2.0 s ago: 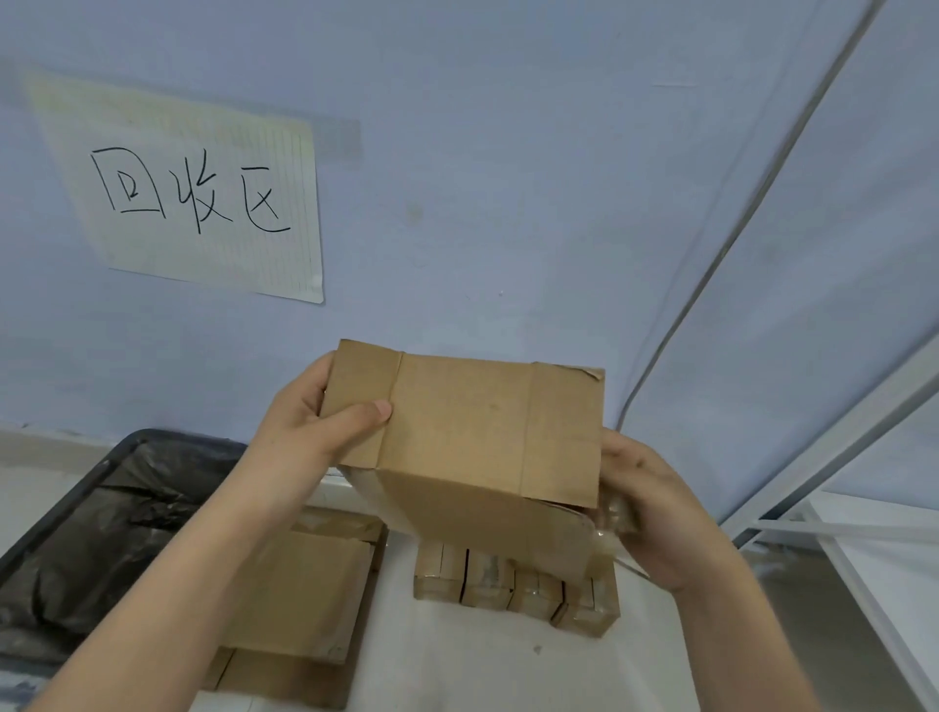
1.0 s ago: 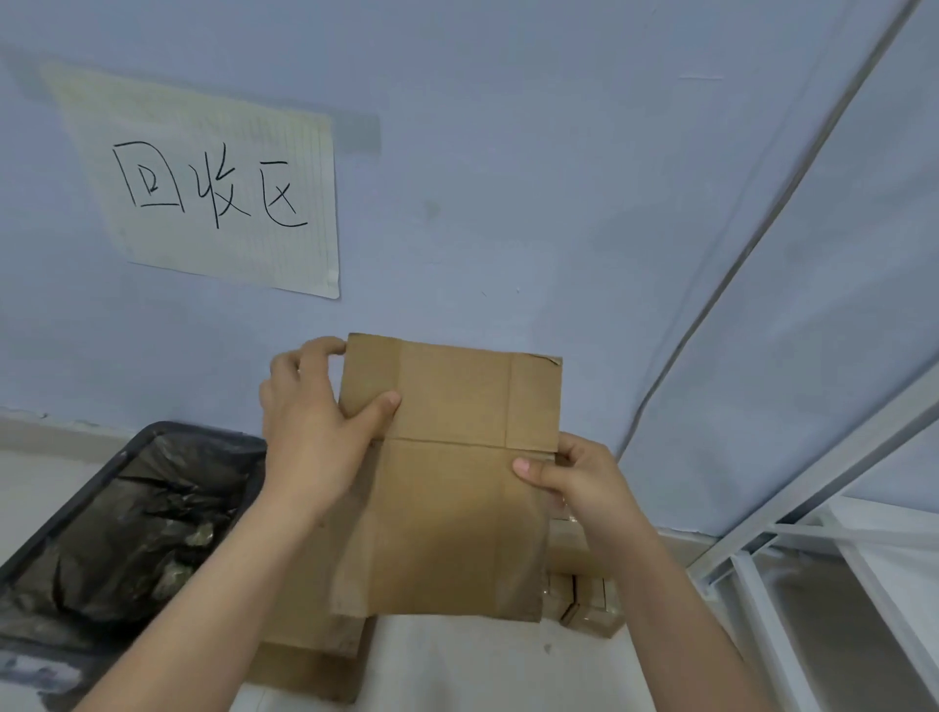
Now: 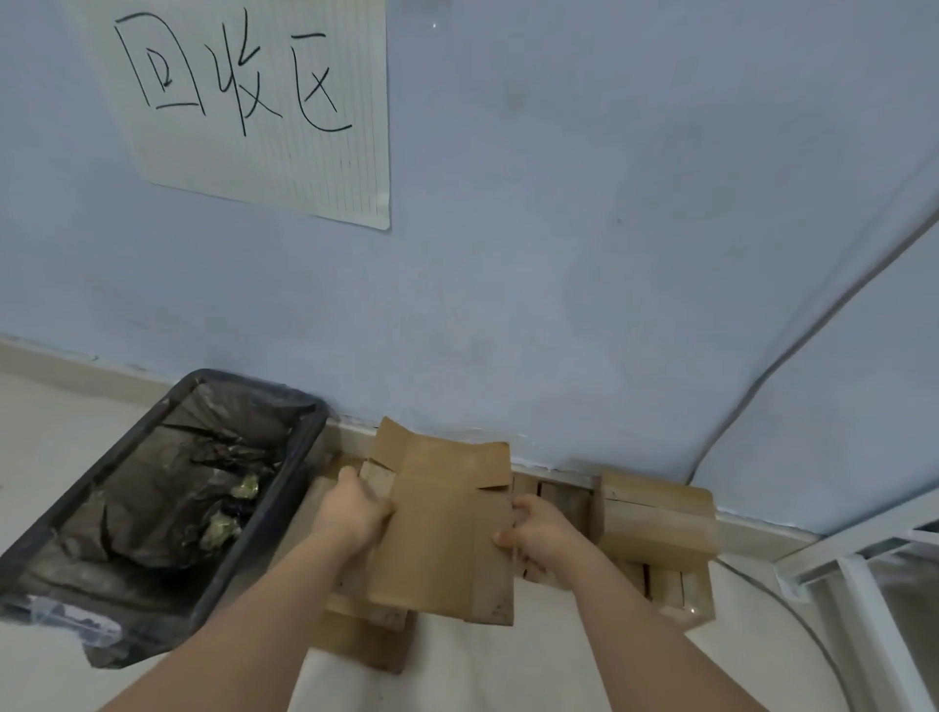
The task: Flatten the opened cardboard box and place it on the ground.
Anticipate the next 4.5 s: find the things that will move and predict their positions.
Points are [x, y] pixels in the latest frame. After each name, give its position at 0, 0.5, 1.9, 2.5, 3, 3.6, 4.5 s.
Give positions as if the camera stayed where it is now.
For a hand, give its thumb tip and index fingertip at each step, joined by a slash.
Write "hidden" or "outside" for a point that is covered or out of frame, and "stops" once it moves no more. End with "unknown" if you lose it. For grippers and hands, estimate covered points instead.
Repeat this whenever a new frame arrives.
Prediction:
brown cardboard box: [440, 526] [394, 529] [366, 527] [377, 523] [371, 540] stops
crumpled clear tape wad: hidden hidden hidden hidden [411, 418] [324, 416] [185, 414]
left hand: [394, 497]/[362, 484] [352, 507]/[326, 487] [382, 569]/[369, 508] [384, 526]/[372, 505] [422, 410]/[414, 415] [289, 390]/[287, 388] [174, 416]/[162, 398]
right hand: [493, 537]/[499, 515] [443, 532]/[443, 526] [391, 569]/[382, 522] [397, 508]/[396, 520] [424, 419]/[422, 418] [300, 383]/[275, 398] [319, 402]/[330, 403]

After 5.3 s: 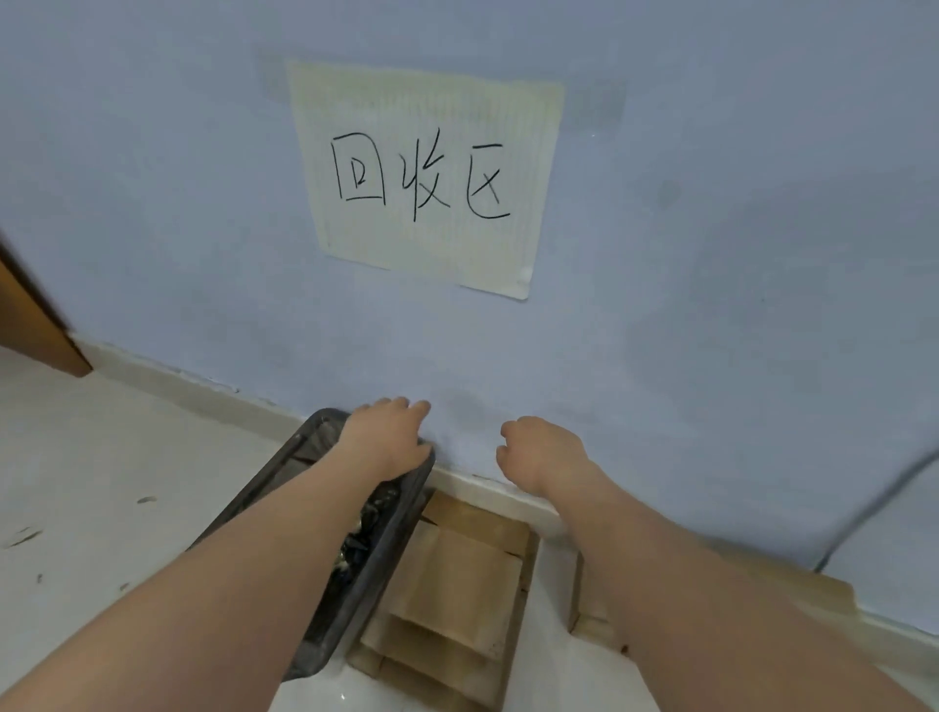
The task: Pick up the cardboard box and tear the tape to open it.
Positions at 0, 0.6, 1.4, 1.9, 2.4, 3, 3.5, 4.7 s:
small taped cardboard box: [792, 587] [792, 587] [765, 605] [769, 527] [811, 479] [786, 508] [761, 540] [782, 641]
left hand: [432, 437]/[429, 400] [725, 508]/[704, 450] [787, 600]/[720, 558] [803, 530]/[760, 479] outside/[936, 420] [881, 613]/[850, 429] [904, 644]/[854, 436] outside/[871, 468]
right hand: [518, 439]/[521, 454] [849, 516]/[833, 511] [822, 614]/[883, 624] [881, 550]/[864, 561] outside/[917, 534] [914, 521]/[843, 463] [911, 530]/[867, 538] outside/[910, 568]

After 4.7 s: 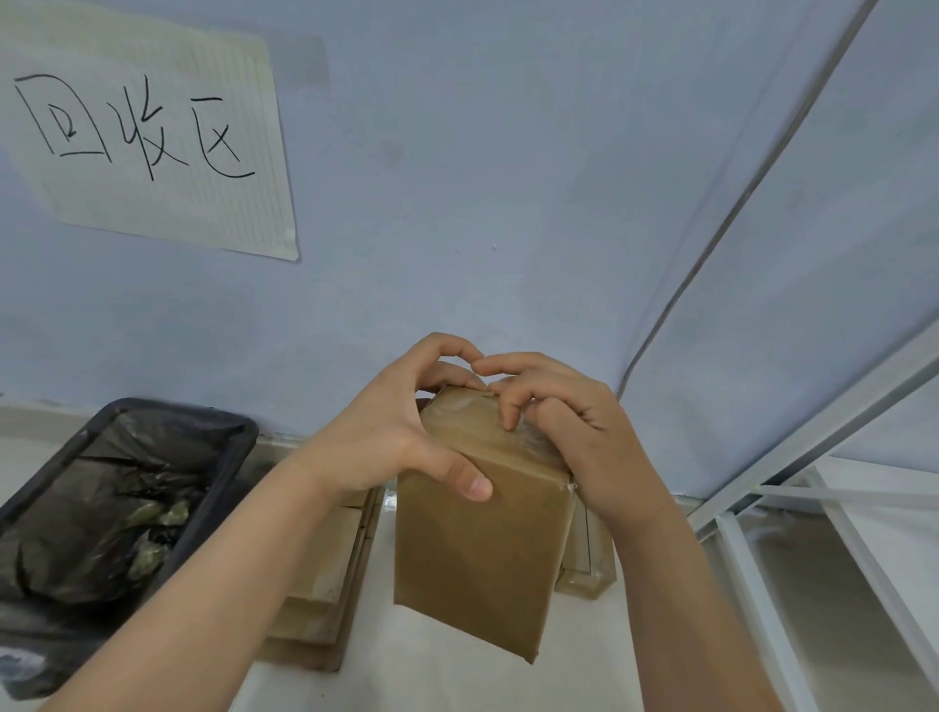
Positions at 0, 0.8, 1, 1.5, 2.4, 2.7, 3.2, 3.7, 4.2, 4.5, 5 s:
small taped cardboard box: [481, 514] [474, 476] [478, 422] [491, 417] [523, 401] [512, 400] [473, 392] [495, 423] [470, 395] [463, 399] [485, 414]
clear packing tape strip: hidden hidden hidden [573, 373] [619, 375] [573, 374] [502, 371] [612, 412] [552, 367] hidden hidden
left hand: [490, 499]/[495, 369] [484, 494]/[483, 353] [491, 472]/[480, 339] [500, 466]/[466, 332] [509, 465]/[499, 343] [487, 457]/[480, 337] [462, 443]/[445, 359] [490, 488]/[512, 364] [463, 453]/[476, 336] [446, 461]/[470, 348] [460, 473]/[479, 356]
right hand: [531, 408]/[508, 435] [550, 380]/[539, 397] [499, 377]/[519, 391] [587, 359]/[589, 371] [596, 331]/[599, 338] [544, 390]/[559, 407] [476, 426]/[477, 412] [617, 369]/[637, 375] [514, 367]/[534, 316] [511, 374]/[522, 382] [623, 381]/[609, 386]

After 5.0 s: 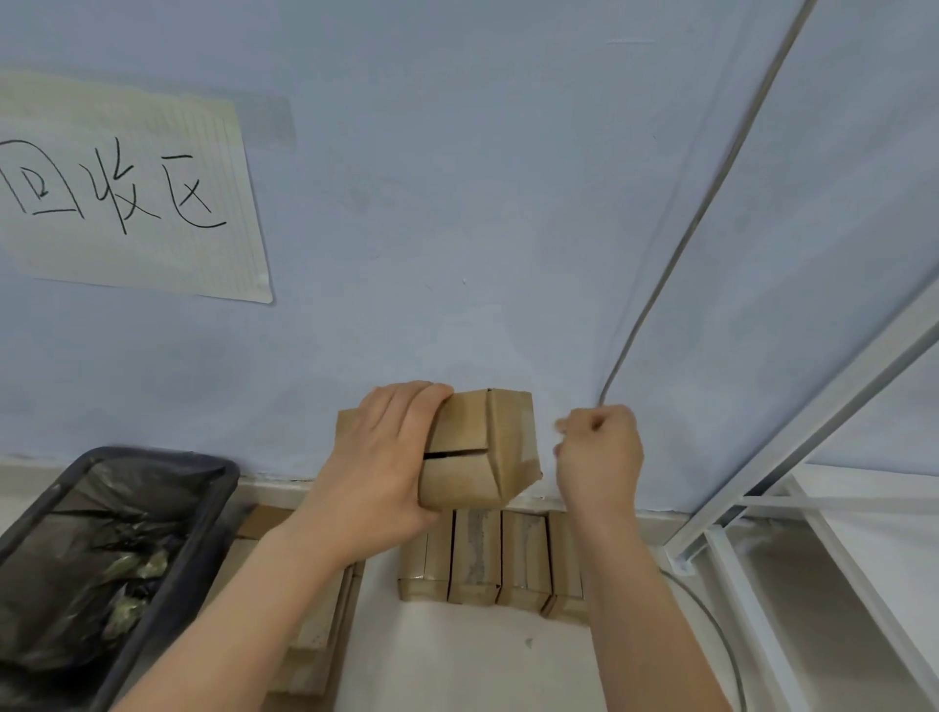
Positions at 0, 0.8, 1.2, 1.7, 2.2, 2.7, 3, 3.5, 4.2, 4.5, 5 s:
small taped cardboard box: [458, 448] [477, 430] [448, 431] [439, 450] [408, 503] [409, 519] [414, 528] [420, 528] [432, 432] [434, 436] [455, 463]
left hand: [436, 508]/[448, 391] [482, 511]/[454, 350] [421, 491]/[423, 378] [423, 506]/[440, 382] [402, 531]/[429, 398] [406, 542]/[431, 394] [414, 546]/[438, 397] [420, 547]/[442, 401] [421, 490]/[422, 379] [413, 503]/[419, 383] [470, 508]/[442, 381]
right hand: [591, 407]/[578, 412] [482, 397]/[523, 422] [525, 390]/[509, 345] [448, 437]/[432, 423] [461, 477]/[406, 480] [445, 459]/[410, 477] [450, 464]/[418, 475] [458, 469]/[420, 473] [412, 452]/[442, 445] [461, 427]/[466, 451] [510, 393]/[496, 411]

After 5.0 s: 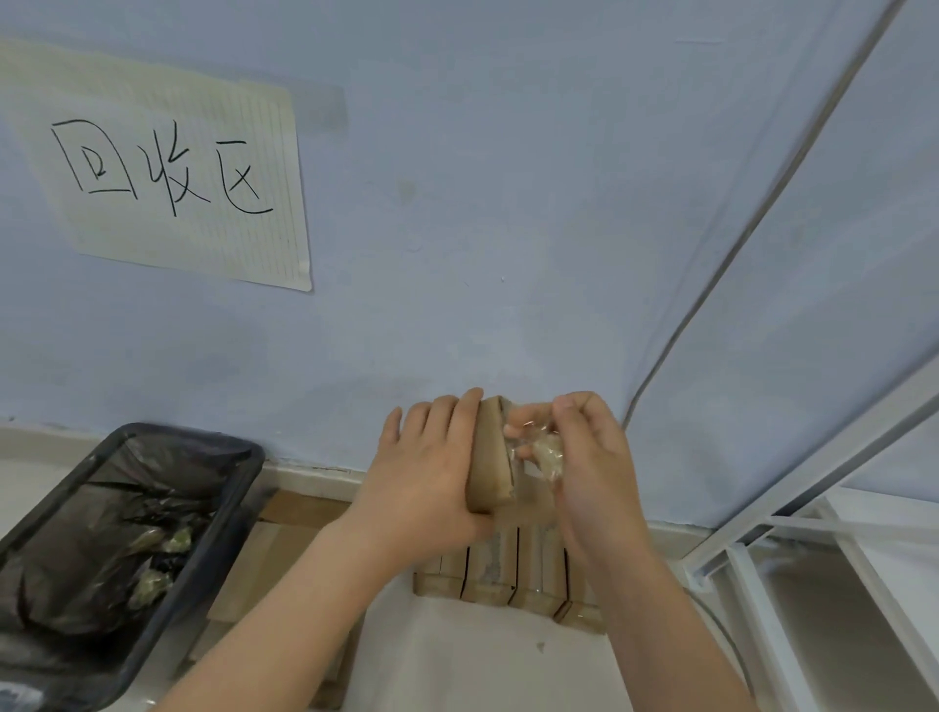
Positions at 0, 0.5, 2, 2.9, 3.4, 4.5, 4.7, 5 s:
small taped cardboard box: [491, 462] [498, 438] [494, 438] [491, 415] [491, 438] [492, 367] [465, 360] [456, 398]
clear packing tape strip: [544, 451] [625, 454] [622, 452] hidden hidden hidden hidden hidden
left hand: [505, 509]/[482, 379] [484, 484]/[467, 381] [433, 473]/[460, 377] [410, 444]/[438, 346] [414, 452]/[453, 360] [412, 347]/[432, 368] [347, 311]/[405, 342] [326, 328]/[394, 351]
right hand: [553, 395]/[539, 412] [664, 381]/[635, 397] [620, 410]/[629, 399] [616, 412]/[591, 418] [561, 453]/[536, 425] [575, 423]/[593, 425] [584, 440]/[586, 444] [584, 461]/[547, 463]

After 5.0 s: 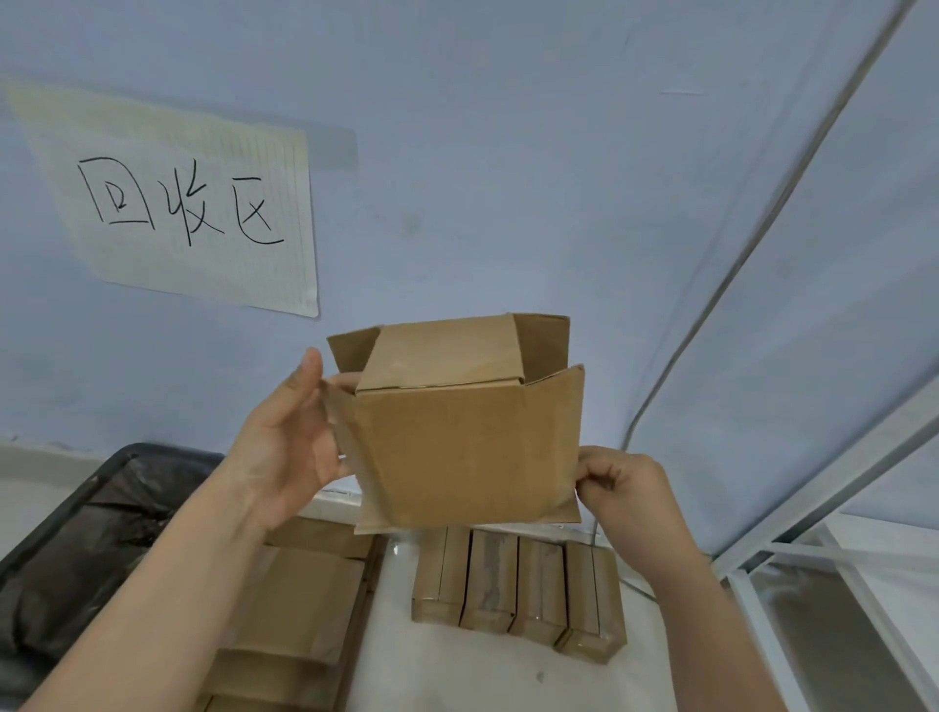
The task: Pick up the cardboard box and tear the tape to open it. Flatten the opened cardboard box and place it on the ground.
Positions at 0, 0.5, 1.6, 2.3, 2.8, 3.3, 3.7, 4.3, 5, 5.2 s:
small taped cardboard box: [458, 426] [481, 452] [483, 458] [402, 498] [380, 581] [329, 583] [313, 578] [307, 596] stops
left hand: [337, 361]/[399, 380] [425, 455]/[444, 424] [460, 456]/[446, 399] [374, 444]/[306, 346] [335, 583]/[310, 512] [308, 584]/[269, 506] [297, 590]/[273, 529] [299, 650]/[304, 575] stops
right hand: [583, 488]/[546, 490] [566, 444]/[537, 447] [558, 431]/[572, 443] [468, 483]/[472, 458] [426, 555]/[443, 542] [370, 580]/[402, 540] [343, 589]/[370, 554] [325, 641]/[319, 582] [320, 637]/[321, 576] [317, 615]/[324, 583]

